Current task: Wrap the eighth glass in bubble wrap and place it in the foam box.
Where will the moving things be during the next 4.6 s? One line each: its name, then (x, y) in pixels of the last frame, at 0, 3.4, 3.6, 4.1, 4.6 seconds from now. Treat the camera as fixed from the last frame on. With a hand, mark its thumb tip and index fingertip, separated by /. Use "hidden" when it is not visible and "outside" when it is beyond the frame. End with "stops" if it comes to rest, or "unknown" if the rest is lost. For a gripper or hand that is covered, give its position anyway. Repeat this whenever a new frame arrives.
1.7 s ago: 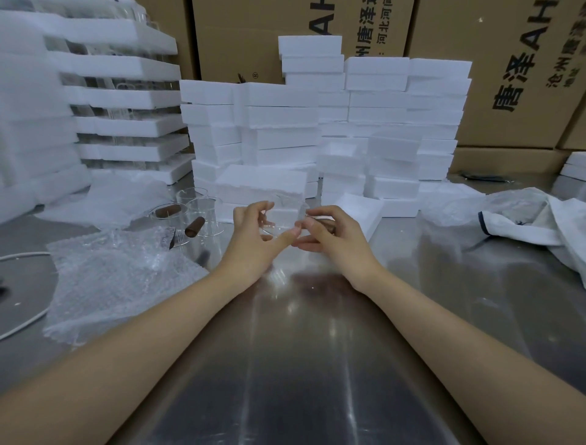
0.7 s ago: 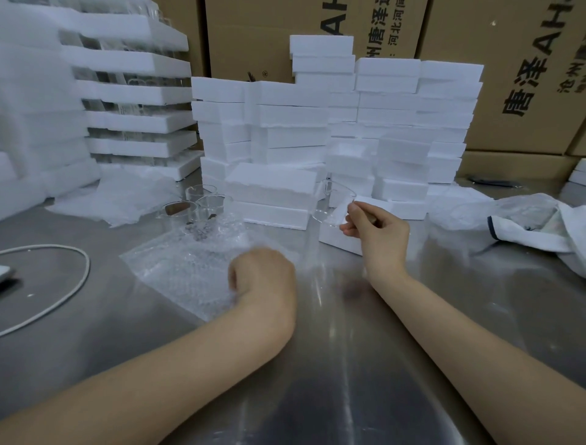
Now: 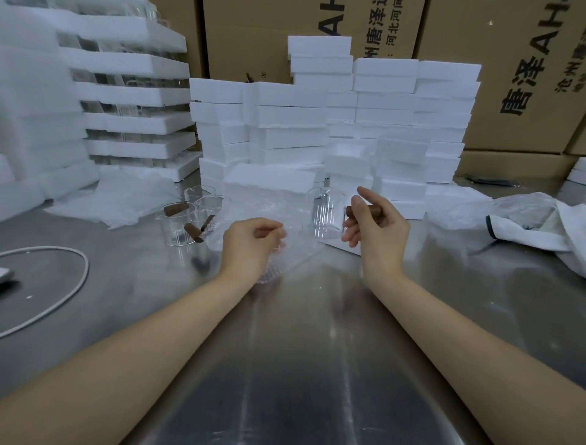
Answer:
ribbed glass cup with wooden handle: (330, 214) (293, 218) (281, 217) (289, 222) (294, 245)
bubble wrap sheet: (261, 229) (326, 232) (300, 217) (324, 194) (304, 208)
left hand: (279, 231)/(283, 228) (311, 225)/(280, 183) (278, 208)/(261, 193) (305, 229)/(288, 204) (321, 260)/(315, 232)
right hand: (355, 197)/(358, 188) (321, 244)/(313, 236) (344, 204)/(332, 199) (335, 200)/(337, 200) (301, 215)/(305, 249)

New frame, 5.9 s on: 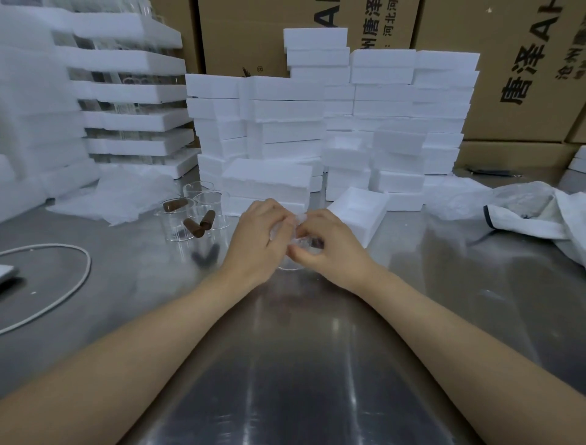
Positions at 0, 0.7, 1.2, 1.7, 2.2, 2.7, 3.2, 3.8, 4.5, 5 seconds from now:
ribbed glass cup with wooden handle: (293, 246) (295, 247) (292, 223) (293, 233) (306, 224) (291, 227) (292, 230) (294, 233) (298, 232) (285, 238)
bubble wrap sheet: (295, 242) (295, 244) (292, 218) (294, 233) (306, 224) (291, 229) (292, 230) (294, 236) (298, 236) (287, 242)
left hand: (291, 214)/(297, 227) (277, 214)/(289, 232) (290, 216)/(290, 210) (282, 217)/(293, 214) (308, 221)/(290, 197) (279, 212)/(293, 208) (282, 207)/(275, 237) (286, 214)/(277, 242) (287, 212)/(287, 238) (284, 243)/(302, 235)
right hand: (285, 244)/(292, 241) (279, 244)/(295, 249) (294, 232)/(300, 231) (306, 203)/(300, 188) (318, 207)/(303, 202) (299, 212)/(296, 197) (304, 215)/(301, 192) (302, 214)/(301, 197) (311, 218)/(306, 194) (287, 226)/(281, 201)

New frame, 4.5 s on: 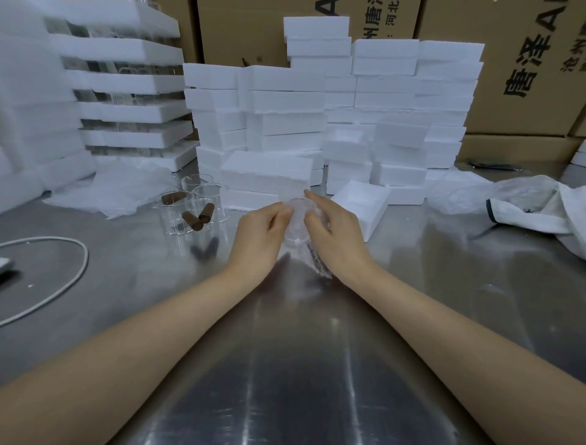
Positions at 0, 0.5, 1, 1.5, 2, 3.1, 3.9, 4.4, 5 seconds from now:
ribbed glass cup with wooden handle: (299, 226) (286, 232) (288, 226) (277, 218) (285, 213) (287, 205) (303, 209) (294, 199) (297, 204)
bubble wrap sheet: (299, 229) (288, 236) (290, 230) (280, 216) (287, 210) (292, 205) (302, 210) (293, 200) (295, 204)
white foam box base: (361, 208) (361, 208) (361, 208) (361, 208) (361, 208) (361, 208) (361, 208) (334, 226) (300, 233)
left hand: (287, 205)/(287, 231) (284, 237)/(302, 229) (286, 220)/(297, 213) (276, 204)/(287, 209) (294, 226)/(294, 202) (294, 233)/(294, 237) (275, 205)/(280, 211) (262, 194)/(268, 199) (270, 197)/(272, 203)
right hand: (311, 211)/(306, 187) (287, 219)/(281, 193) (292, 211)/(285, 191) (293, 207)/(288, 185) (308, 205)/(300, 183) (303, 202)/(306, 184) (339, 194)/(322, 194) (350, 206)/(329, 197) (335, 214)/(332, 197)

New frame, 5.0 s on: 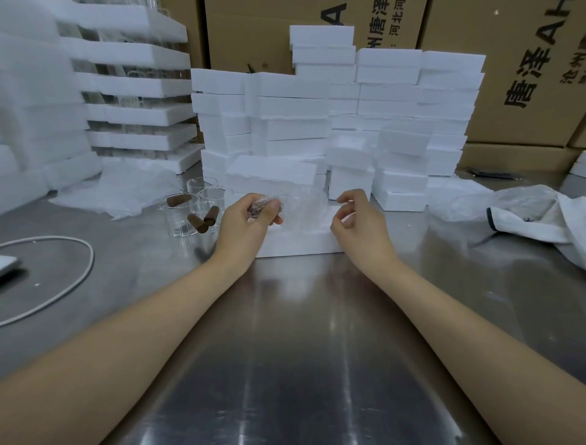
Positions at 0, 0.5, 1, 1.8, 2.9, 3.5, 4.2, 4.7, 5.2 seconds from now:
ribbed glass cup with wooden handle: (301, 208) (307, 210) (326, 209) (327, 214) (327, 214) (327, 214) (327, 214) hidden hidden
bubble wrap sheet: (299, 208) (305, 210) (322, 209) (325, 212) (325, 212) (325, 212) (325, 212) hidden hidden
white foam box base: (304, 238) (306, 242) (306, 242) (320, 238) (311, 232) (315, 236) (315, 236) (315, 236) (314, 245)
white foam box lid: (352, 151) (352, 151) (352, 151) (352, 151) (352, 151) (350, 147) (368, 149) (326, 193) (311, 203)
left hand: (275, 201)/(277, 208) (281, 205)/(284, 211) (274, 204)/(282, 195) (307, 242)/(307, 225) (278, 216)/(283, 210) (306, 234)/(288, 228) (283, 223)/(281, 228) (301, 213)/(270, 173) (274, 202)/(259, 190)
right hand: (338, 219)/(336, 202) (306, 218)/(310, 214) (318, 215)/(335, 198) (358, 204)/(353, 223) (367, 210)/(356, 204) (345, 164)/(346, 135) (400, 169)/(425, 153) (375, 182)/(362, 179) (360, 188)/(355, 173)

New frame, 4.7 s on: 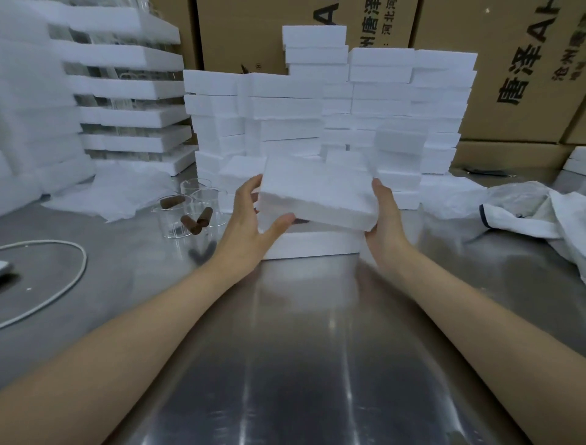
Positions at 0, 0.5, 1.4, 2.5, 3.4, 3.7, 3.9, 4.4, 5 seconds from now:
white foam box base: (309, 241) (308, 244) (309, 248) (310, 248) (332, 207) (279, 155) (261, 156) (259, 165) (259, 165)
white foam box lid: (318, 193) (303, 203) (305, 213) (314, 214) (339, 172) (283, 126) (263, 127) (261, 137) (261, 137)
left hand: (293, 213)/(263, 173) (267, 202)/(252, 190) (293, 244)/(255, 182) (282, 249)/(267, 205) (290, 246)/(259, 199) (292, 239)/(268, 195) (288, 236)/(265, 195) (283, 236)/(269, 198) (277, 231)/(272, 200)
right hand: (367, 181)/(354, 178) (353, 187)/(348, 173) (350, 191)/(339, 185) (347, 249)/(347, 194) (364, 213)/(380, 166) (307, 160)/(333, 114) (283, 151)/(311, 109) (298, 146)/(317, 128) (394, 155)/(406, 125)

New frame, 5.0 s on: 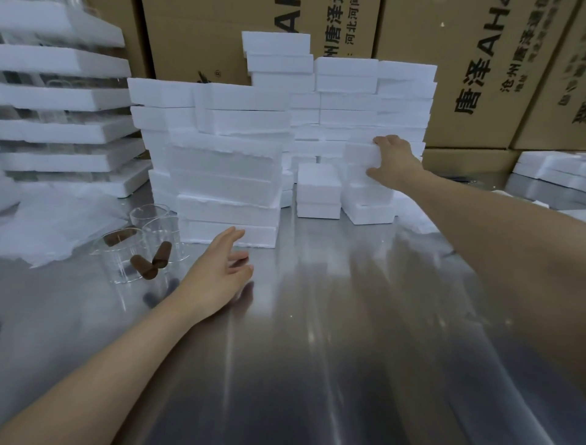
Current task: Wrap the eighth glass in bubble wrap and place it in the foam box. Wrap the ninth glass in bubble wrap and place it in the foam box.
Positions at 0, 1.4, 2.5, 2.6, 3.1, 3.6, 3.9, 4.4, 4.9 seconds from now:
white foam box half: (371, 151) (329, 224) (301, 288) (292, 291) (287, 289) (274, 280) stops
white foam box half: (366, 176) (366, 176) (366, 136) (368, 176) (368, 246) (334, 286) (347, 302) stops
ribbed glass cup with wooden handle: (167, 239) (167, 239) (167, 239) (167, 239) (167, 239) (167, 239) (180, 233) (204, 222) (231, 210)
left hand: (249, 263)/(242, 226) (282, 277)/(287, 221) (293, 286)/(269, 279) (266, 254)/(262, 274) (249, 247)/(235, 283) (225, 246)/(230, 238) (179, 254)/(175, 207) (174, 250)/(182, 198) (205, 221)/(205, 179)
right hand: (369, 169)/(378, 138) (387, 218)/(340, 225) (364, 203)/(364, 192) (367, 237)/(369, 228) (390, 262)/(381, 256) (356, 298)/(333, 284) (354, 288)/(333, 275) (349, 287)/(330, 275) (310, 227)/(294, 228)

